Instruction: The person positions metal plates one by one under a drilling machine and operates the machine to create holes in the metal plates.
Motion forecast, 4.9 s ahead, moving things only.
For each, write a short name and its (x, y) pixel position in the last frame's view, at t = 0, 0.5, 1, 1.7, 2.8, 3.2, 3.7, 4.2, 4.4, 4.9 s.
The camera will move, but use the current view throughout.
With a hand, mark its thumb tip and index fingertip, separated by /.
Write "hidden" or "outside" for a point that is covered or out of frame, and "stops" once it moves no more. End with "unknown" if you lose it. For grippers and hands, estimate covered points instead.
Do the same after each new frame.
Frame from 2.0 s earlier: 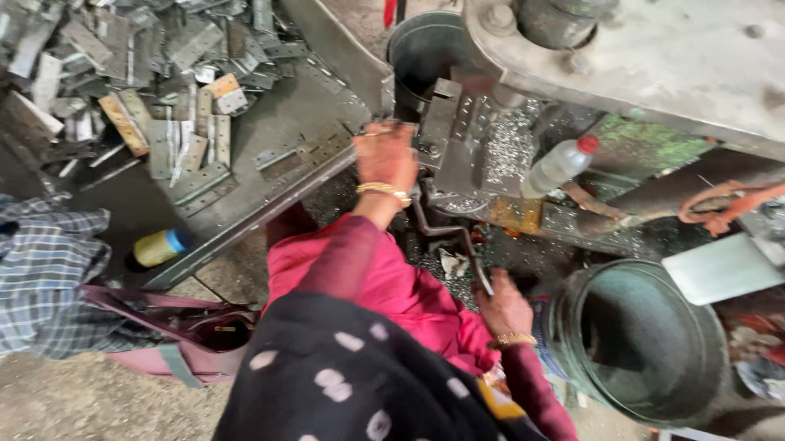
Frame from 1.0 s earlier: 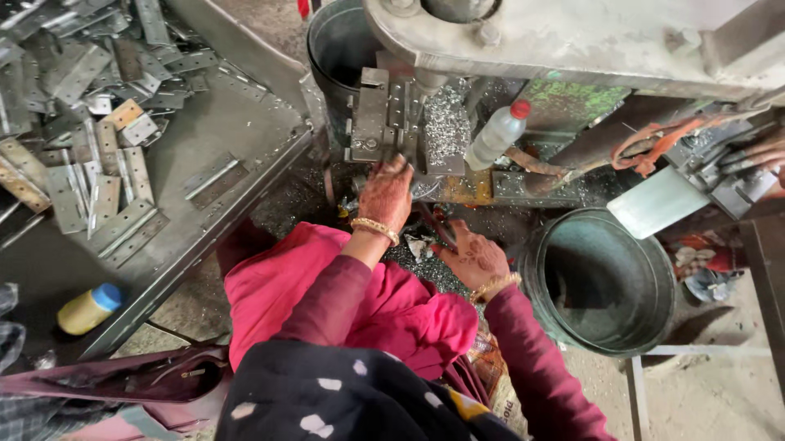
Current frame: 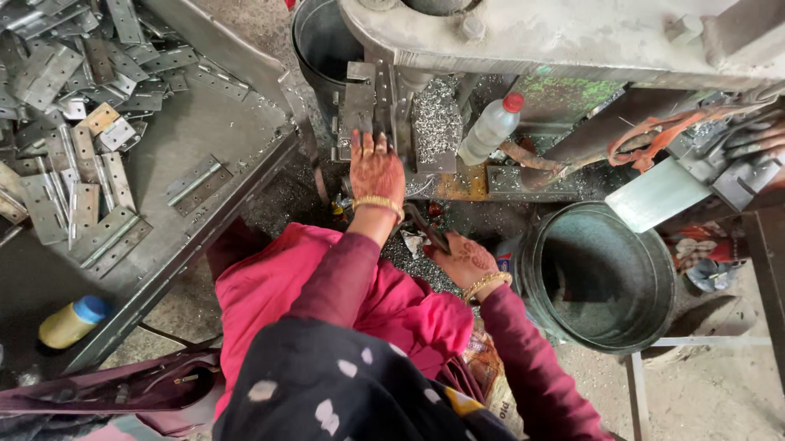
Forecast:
bent metal lever handle: (424, 227) (424, 235) (421, 242) (431, 221) (425, 233) (425, 234) (424, 240) (421, 240) (423, 229) (431, 242)
steel hinge plate: (384, 126) (387, 113) (382, 99) (400, 110) (389, 129) (388, 122) (390, 119) (387, 111) (385, 102) hidden
left hand: (393, 151)/(386, 141) (390, 137)/(385, 126) (387, 131)/(387, 118) (412, 147)/(410, 130) (384, 160)/(383, 145) (389, 150)/(383, 144) (381, 158)/(385, 139) (389, 145)/(384, 133) (386, 134)/(383, 126) (313, 165)/(307, 143)
right hand: (428, 249)/(447, 250) (431, 259)/(446, 258) (427, 267)/(433, 263) (442, 216)/(456, 199) (428, 256)/(441, 257) (430, 259)/(445, 261) (427, 260)/(439, 262) (421, 265)/(435, 266) (430, 261)/(445, 259) (449, 251)/(463, 235)

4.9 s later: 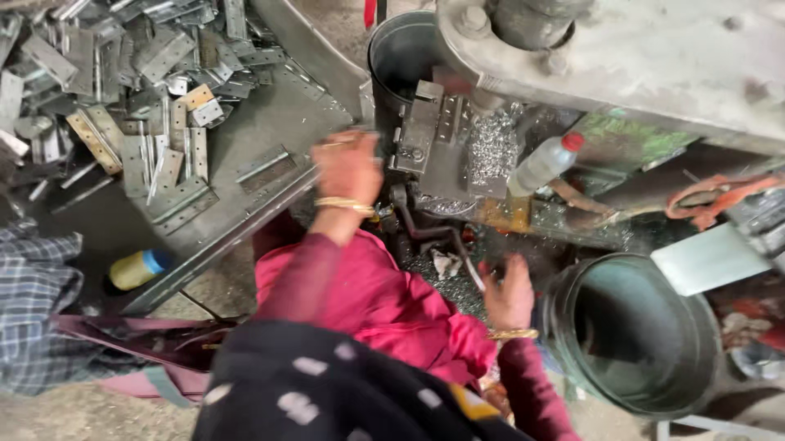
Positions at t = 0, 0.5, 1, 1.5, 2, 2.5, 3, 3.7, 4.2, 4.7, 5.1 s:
bent metal lever handle: (467, 257) (460, 235) (464, 224) (467, 226) (459, 224) (452, 230) (446, 227) (450, 231) (451, 232) (449, 229) (460, 234)
steel hinge plate: (266, 169) (261, 178) (263, 163) (250, 160) (231, 168) (213, 195) (232, 174) (257, 183) (254, 184) (262, 174) (349, 158)
left hand: (369, 164)/(368, 142) (262, 191)/(245, 164) (273, 178)/(253, 136) (250, 170)/(230, 150) (235, 168)/(215, 152) (224, 163)/(198, 148) (227, 167)/(202, 141) (260, 198)/(248, 164) (264, 192)/(240, 165) (264, 180)/(234, 149) (327, 152)/(335, 135)
right hand: (485, 269)/(501, 256) (482, 216)/(499, 205) (475, 228)/(493, 213) (476, 230)/(493, 220) (471, 230)/(491, 219) (465, 233)/(483, 223) (462, 233)/(481, 213) (471, 232)/(485, 227) (468, 231)/(486, 229) (472, 235)/(485, 230) (475, 235)/(493, 229)

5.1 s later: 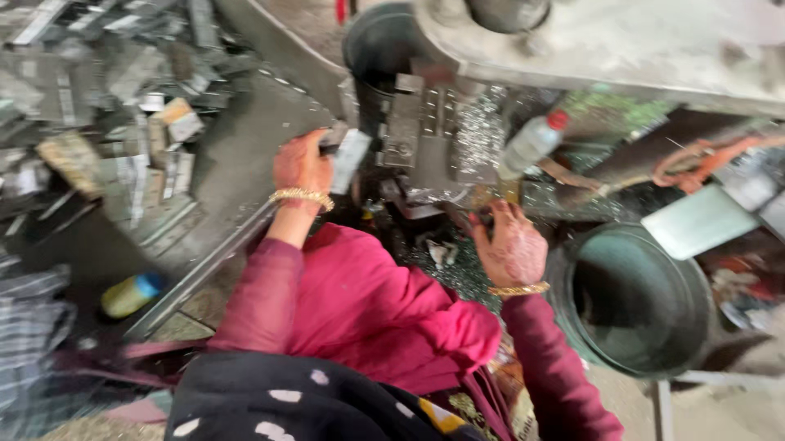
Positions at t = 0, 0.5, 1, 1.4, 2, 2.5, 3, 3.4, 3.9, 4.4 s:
bent metal lever handle: (461, 218) (466, 219) (453, 248) (455, 246) (467, 247) (461, 254) (453, 233) (454, 242) (457, 235) (452, 220)
steel hinge plate: (345, 156) (433, 151) (430, 138) (435, 121) (441, 119) (438, 134) (427, 115) (427, 112) (427, 113) (423, 148)
left hand: (322, 153)/(327, 135) (432, 183)/(427, 171) (427, 172)/(427, 160) (436, 162)/(434, 150) (436, 158)/(435, 144) (433, 153)/(430, 134) (427, 141)/(426, 129) (427, 147)/(425, 130) (449, 158)/(449, 140) (408, 178)/(404, 159)
right hand: (475, 218)/(492, 210) (477, 225)/(497, 207) (454, 278)/(468, 282) (459, 278)/(469, 282) (472, 278)/(484, 280) (467, 275)/(479, 276) (461, 263)/(476, 266) (468, 272)/(482, 254) (469, 222)/(478, 215) (463, 217)/(483, 206)

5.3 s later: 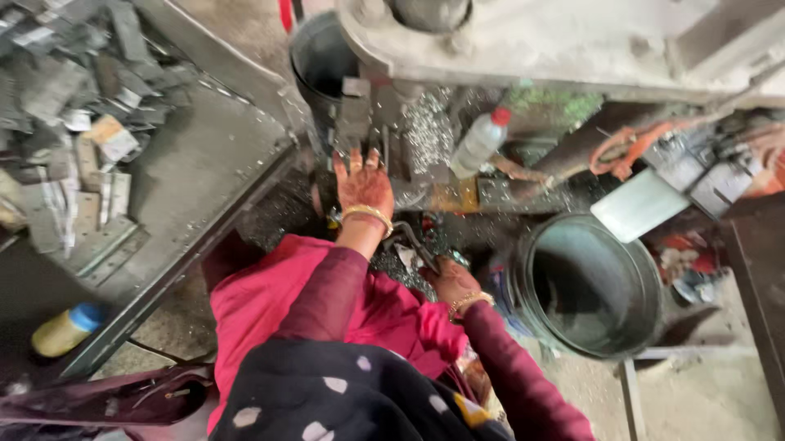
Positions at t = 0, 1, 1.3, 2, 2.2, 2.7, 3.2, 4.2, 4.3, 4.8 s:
bent metal lever handle: (418, 246) (417, 240) (417, 239) (410, 223) (411, 225) (418, 219) (422, 234) (416, 226) (417, 236) (415, 234)
steel hinge plate: (379, 147) (382, 118) (380, 116) hidden hidden hidden hidden hidden hidden hidden
steel hinge plate: hidden hidden hidden hidden hidden hidden (187, 173) (386, 142) (384, 146) (380, 133)
left hand: (384, 170)/(383, 158) (384, 148)/(380, 141) (381, 147)/(377, 139) (348, 157)/(342, 137) (163, 179)/(118, 178) (198, 191)/(184, 176) (176, 163)/(176, 155) (383, 162)/(373, 132) (381, 165)/(374, 145) (383, 163)/(379, 153)
right hand: (423, 272)/(425, 259) (425, 266)/(437, 267) (428, 270)/(439, 268) (439, 230)/(443, 221) (446, 226)/(449, 219) (449, 223)/(456, 217) (436, 261)/(448, 240) (426, 240)/(438, 207) (424, 257)/(432, 231) (418, 261)/(428, 253)

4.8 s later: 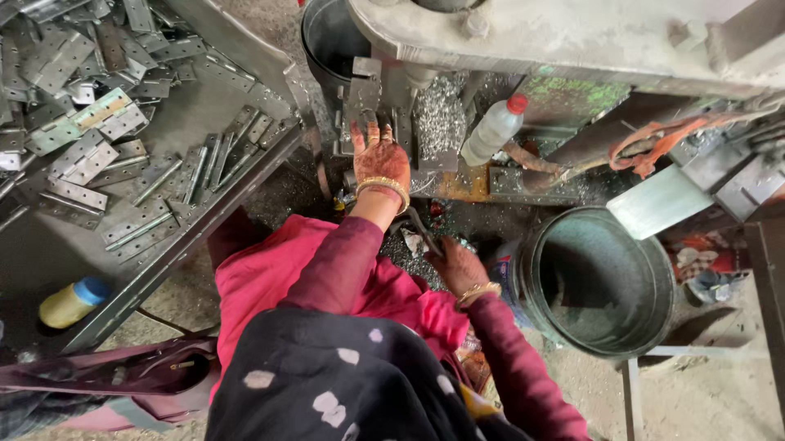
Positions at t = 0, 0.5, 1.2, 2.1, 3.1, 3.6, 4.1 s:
steel hinge plate: (390, 126) (387, 124) (389, 107) (395, 161) (393, 131) (392, 118) (391, 108)
left hand: (393, 157)/(388, 147) (386, 158)/(385, 140) (391, 139)/(388, 128) (390, 192)/(390, 179) (392, 161)/(390, 144) (389, 146)/(388, 143) (391, 142)/(389, 129)
right hand: (424, 258)/(434, 249) (423, 261)/(437, 263) (427, 260)/(441, 258) (445, 221)/(461, 203) (421, 269)/(437, 269) (428, 262)/(443, 267) (433, 264)/(448, 264)

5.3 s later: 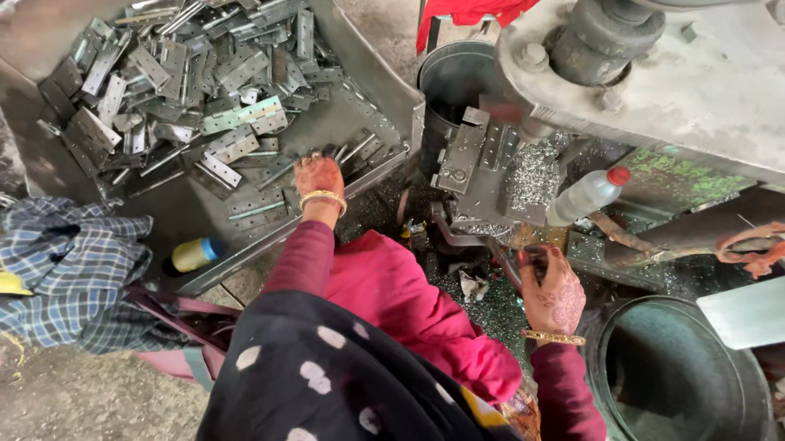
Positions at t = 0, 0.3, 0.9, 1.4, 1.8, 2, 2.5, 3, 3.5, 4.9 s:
bent metal lever handle: (498, 255) (499, 257) (501, 258) (509, 257) (488, 277) (491, 274) (490, 263) (491, 262) (501, 260) (485, 273)
steel hinge plate: (331, 156) (322, 159) (360, 130) (497, 181) (493, 163) (494, 160) (498, 149) (502, 138) (482, 171) (488, 171)
left hand: (327, 166)/(326, 165) (314, 166)/(315, 167) (342, 132)/(328, 114) (487, 218)/(493, 208) (481, 184)/(480, 167) (479, 194)/(480, 178) (489, 172)/(483, 164) (486, 168)/(485, 160) (472, 217)/(472, 193) (482, 189)/(480, 175)
right hand: (523, 253)/(536, 249) (524, 256)/(532, 254) (522, 258)/(531, 255) (528, 259)/(538, 252) (488, 299)/(503, 297) (487, 303)/(498, 306) (495, 298)/(506, 301) (494, 294)/(509, 299) (517, 258)/(538, 244) (485, 293)/(499, 299)

